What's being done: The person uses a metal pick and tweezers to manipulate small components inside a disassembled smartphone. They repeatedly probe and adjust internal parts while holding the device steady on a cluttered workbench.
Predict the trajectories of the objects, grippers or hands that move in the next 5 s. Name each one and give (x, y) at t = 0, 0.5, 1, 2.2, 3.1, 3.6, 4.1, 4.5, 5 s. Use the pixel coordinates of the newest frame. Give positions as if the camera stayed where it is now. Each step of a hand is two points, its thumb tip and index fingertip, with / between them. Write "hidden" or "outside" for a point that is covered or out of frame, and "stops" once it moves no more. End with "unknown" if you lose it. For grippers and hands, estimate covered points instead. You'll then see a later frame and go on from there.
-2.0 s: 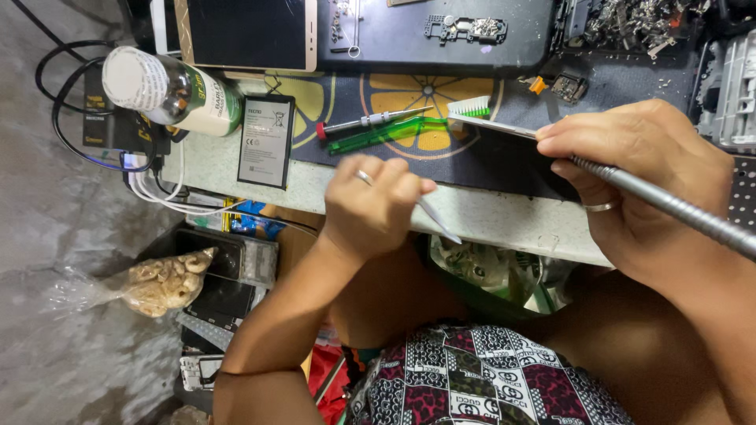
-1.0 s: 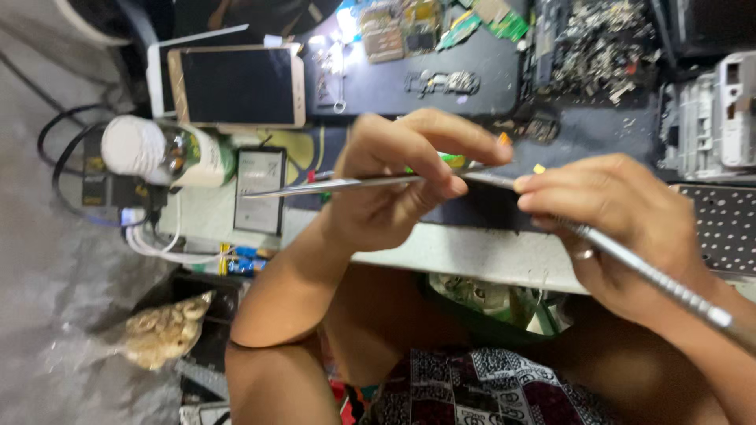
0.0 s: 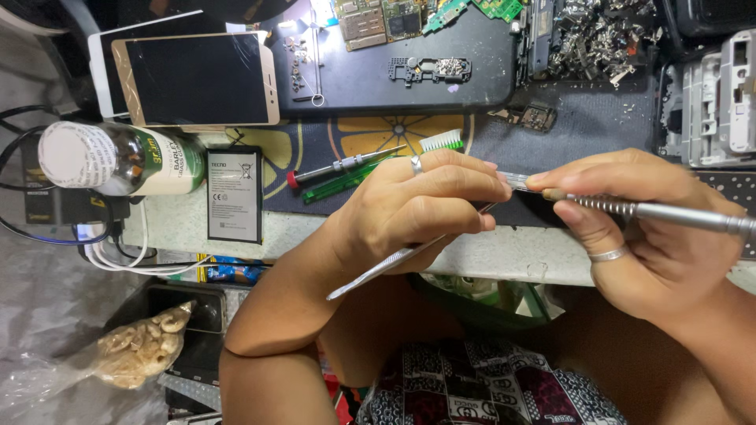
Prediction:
metal tweezers: (404, 253) (425, 278) (422, 287) (431, 297) (422, 272) (440, 312) (426, 307) (426, 297) (432, 299)
metal pick with ribbed handle: (656, 213) (657, 210) (652, 206) (671, 217) (661, 221) (652, 244) (656, 212) (655, 211) (660, 221)
disassembled white smartphone frame: (502, 181) (509, 174) (507, 168) (517, 175) (507, 174) (506, 177) (511, 178) (505, 178) (504, 176)
left hand: (497, 222)/(480, 207) (504, 227)/(489, 218) (498, 224)/(486, 222) (495, 219)/(465, 248) (507, 216)/(466, 234) (494, 223)/(474, 245) (488, 225)/(465, 249) (490, 221)/(467, 242) (503, 217)/(468, 240)
right hand: (557, 197)/(579, 173) (560, 196)/(590, 176) (579, 201)/(591, 177) (574, 211)/(588, 186) (565, 214)/(585, 185) (544, 219)/(568, 194) (548, 208)/(565, 194) (543, 206)/(565, 192) (549, 211)/(570, 190)

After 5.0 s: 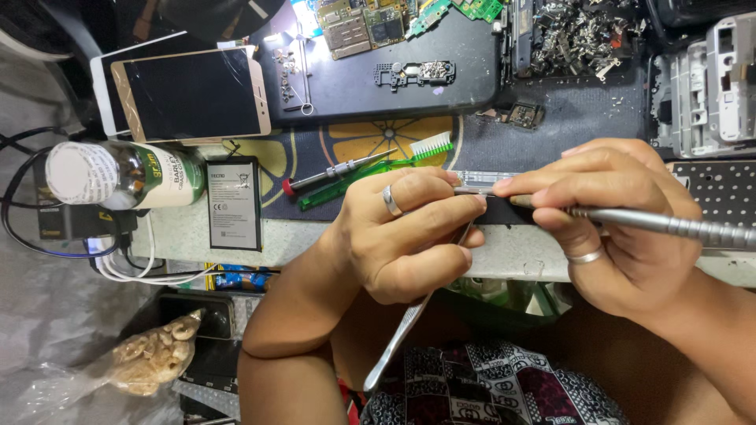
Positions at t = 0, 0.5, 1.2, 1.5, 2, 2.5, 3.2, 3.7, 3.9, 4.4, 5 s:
metal tweezers: (419, 305) (436, 314) (431, 293) (431, 291) (433, 287) (400, 283) (403, 295) (410, 276) (406, 253) (413, 266) (419, 289)
metal pick with ribbed handle: (638, 220) (650, 222) (647, 227) (644, 223) (645, 219) (662, 247) (639, 207) (633, 201) (633, 203) (645, 222) (641, 219)
disassembled white smartphone frame: (484, 181) (487, 178) (480, 176) (480, 177) (479, 176) (476, 179) (462, 183) (458, 183) (462, 184) (462, 184) (455, 184)
left hand: (486, 221)/(452, 245) (484, 215)/(472, 253) (494, 226)/(458, 241) (488, 230)/(461, 240) (493, 220)/(469, 233) (483, 218)/(440, 233) (477, 219)/(440, 243) (482, 220)/(458, 230) (479, 213)/(457, 220) (485, 215)/(457, 227) (478, 226)/(447, 243)
right hand: (531, 213)/(550, 192) (551, 203)/(562, 181) (537, 211)/(550, 185) (542, 206)/(560, 179) (550, 198)/(549, 179) (525, 216)/(544, 193) (529, 205)/(542, 179) (530, 199)/(544, 177) (534, 203)/(546, 177) (550, 214)/(563, 182) (532, 208)/(551, 182)

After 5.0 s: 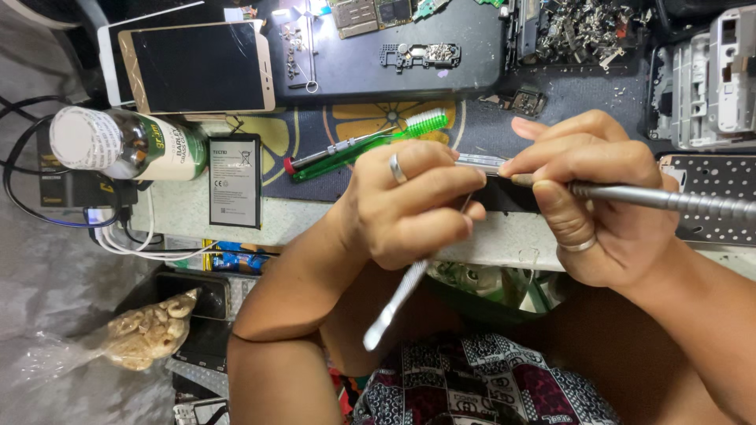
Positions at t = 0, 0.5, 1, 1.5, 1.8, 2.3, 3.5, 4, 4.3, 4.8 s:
metal tweezers: (423, 262) (425, 261) (430, 261) (436, 261) (421, 228) (439, 250) (431, 254) (444, 261) (471, 278) (430, 240)
metal pick with ribbed handle: (640, 196) (642, 241) (670, 214) (669, 213) (667, 196) (660, 208) (673, 228) (661, 200) (656, 201) (656, 197)
disassembled white smartphone frame: (463, 161) (471, 158) (474, 156) (476, 156) (477, 153) (470, 155) (476, 155) (462, 156) (454, 155) (448, 158)
left hand: (482, 203)/(452, 217) (496, 204)/(459, 212) (500, 202)/(467, 210) (506, 211)/(477, 210) (506, 190)/(474, 192) (507, 197)/(482, 202) (513, 193)/(474, 205) (511, 198)/(474, 206) (501, 192)/(488, 222) (508, 191)/(478, 192)
right hand: (536, 185)/(556, 160) (521, 196)/(549, 174) (562, 192)/(583, 166) (548, 185)/(569, 163) (552, 183)/(569, 158) (563, 189)/(588, 160) (532, 185)/(568, 170) (549, 181)/(581, 163) (549, 178)/(579, 163) (557, 178)/(583, 163)

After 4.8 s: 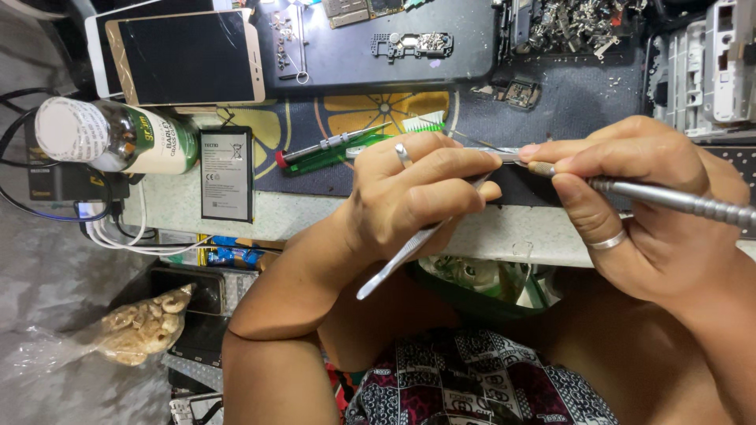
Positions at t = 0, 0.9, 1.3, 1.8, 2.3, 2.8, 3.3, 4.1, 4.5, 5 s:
metal tweezers: (421, 237) (418, 283) (414, 274) (432, 278) (406, 242) (451, 281) (409, 234) (436, 263) (416, 225) (434, 261)
metal pick with ribbed handle: (650, 194) (629, 227) (619, 217) (623, 210) (629, 208) (627, 208) (638, 207) (646, 197) (646, 185) (638, 211)
disassembled white smartphone frame: (439, 153) (425, 158) (419, 157) (418, 155) stops
left hand: (500, 187)/(469, 189) (471, 204)/(445, 226) (480, 205)/(445, 215) (486, 195)/(460, 214) (492, 185)/(457, 187) (485, 198)/(475, 225) (492, 182)/(458, 190) (501, 194)/(479, 203) (504, 182)/(471, 177) (487, 185)/(471, 199)
right hand: (550, 174)/(577, 159) (512, 195)/(538, 174) (515, 196)/(536, 173) (527, 189)/(541, 173) (528, 184)/(535, 165) (535, 186)/(555, 165) (535, 181)/(555, 160) (543, 176)/(570, 153) (552, 176)/(574, 150) (531, 182)/(557, 162)

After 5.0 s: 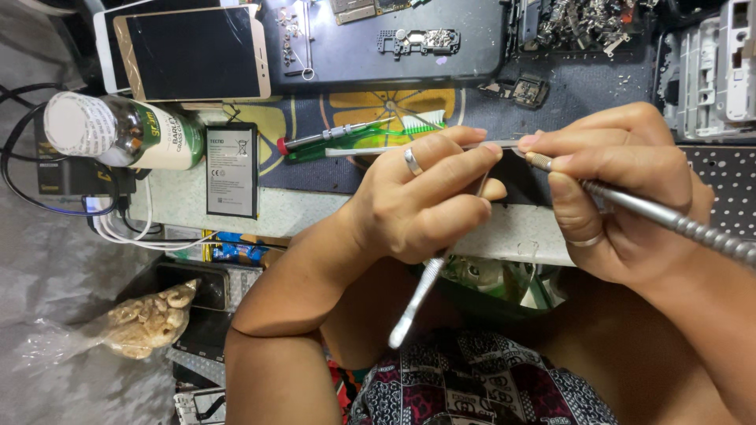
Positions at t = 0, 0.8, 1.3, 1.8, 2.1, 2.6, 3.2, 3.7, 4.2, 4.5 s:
metal tweezers: (439, 259) (442, 264) (428, 261) (431, 240) (426, 233) (429, 233) (411, 225) (429, 256) (427, 238) (409, 229)
metal pick with ribbed handle: (646, 209) (655, 181) (658, 159) (660, 151) (653, 186) (663, 167) (674, 163) (663, 178) stops
left hand: (493, 183)/(478, 196) (505, 193)/(489, 198) (503, 189)/(473, 200) (494, 197)/(481, 178) (490, 187)/(484, 172) (489, 189)/(480, 171) (470, 171)/(475, 176) (483, 200)/(486, 190) (484, 183)/(481, 177) (484, 180)/(480, 180)
right hand: (538, 180)/(564, 160) (551, 164)/(554, 161) (559, 155)/(590, 135) (559, 152)/(591, 131) (553, 162)/(576, 146) (567, 153)/(595, 134) (565, 155)/(592, 139) (559, 160)/(589, 145) stops

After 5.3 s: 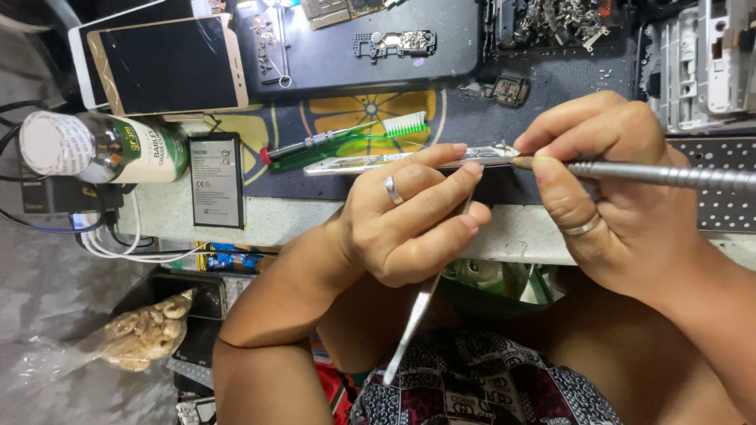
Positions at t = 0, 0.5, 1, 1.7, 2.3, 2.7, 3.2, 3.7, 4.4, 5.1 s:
metal tweezers: (431, 281) (412, 236) (411, 247) (382, 191) (415, 174) (412, 183) (424, 211) (412, 168) (388, 187) (401, 211)
metal pick with ribbed handle: (643, 174) (636, 185) (636, 188) (652, 133) (656, 151) (646, 153) (638, 189) (669, 194) (654, 197) (640, 198)
disassembled white smartphone frame: (410, 162) (407, 152) (407, 156) (405, 140) (418, 132) (408, 138) (408, 140) (415, 138) (430, 119) (433, 118)
left hand: (467, 201)/(472, 211) (474, 184)/(476, 182) (471, 186)/(477, 184) (476, 162)/(459, 158) (497, 158)/(493, 152) (495, 169)/(479, 146) (504, 175)/(485, 157) (504, 161)/(484, 147) (492, 164)/(458, 169) (495, 178)/(462, 174)
right hand: (537, 158)/(567, 145) (534, 168)/(562, 152) (539, 172)/(570, 153) (563, 138)/(574, 117) (561, 156)/(578, 130) (566, 155)/(579, 133) (553, 180)/(573, 147) (603, 177)/(585, 165) (564, 195)/(539, 174) (555, 197)/(537, 179)

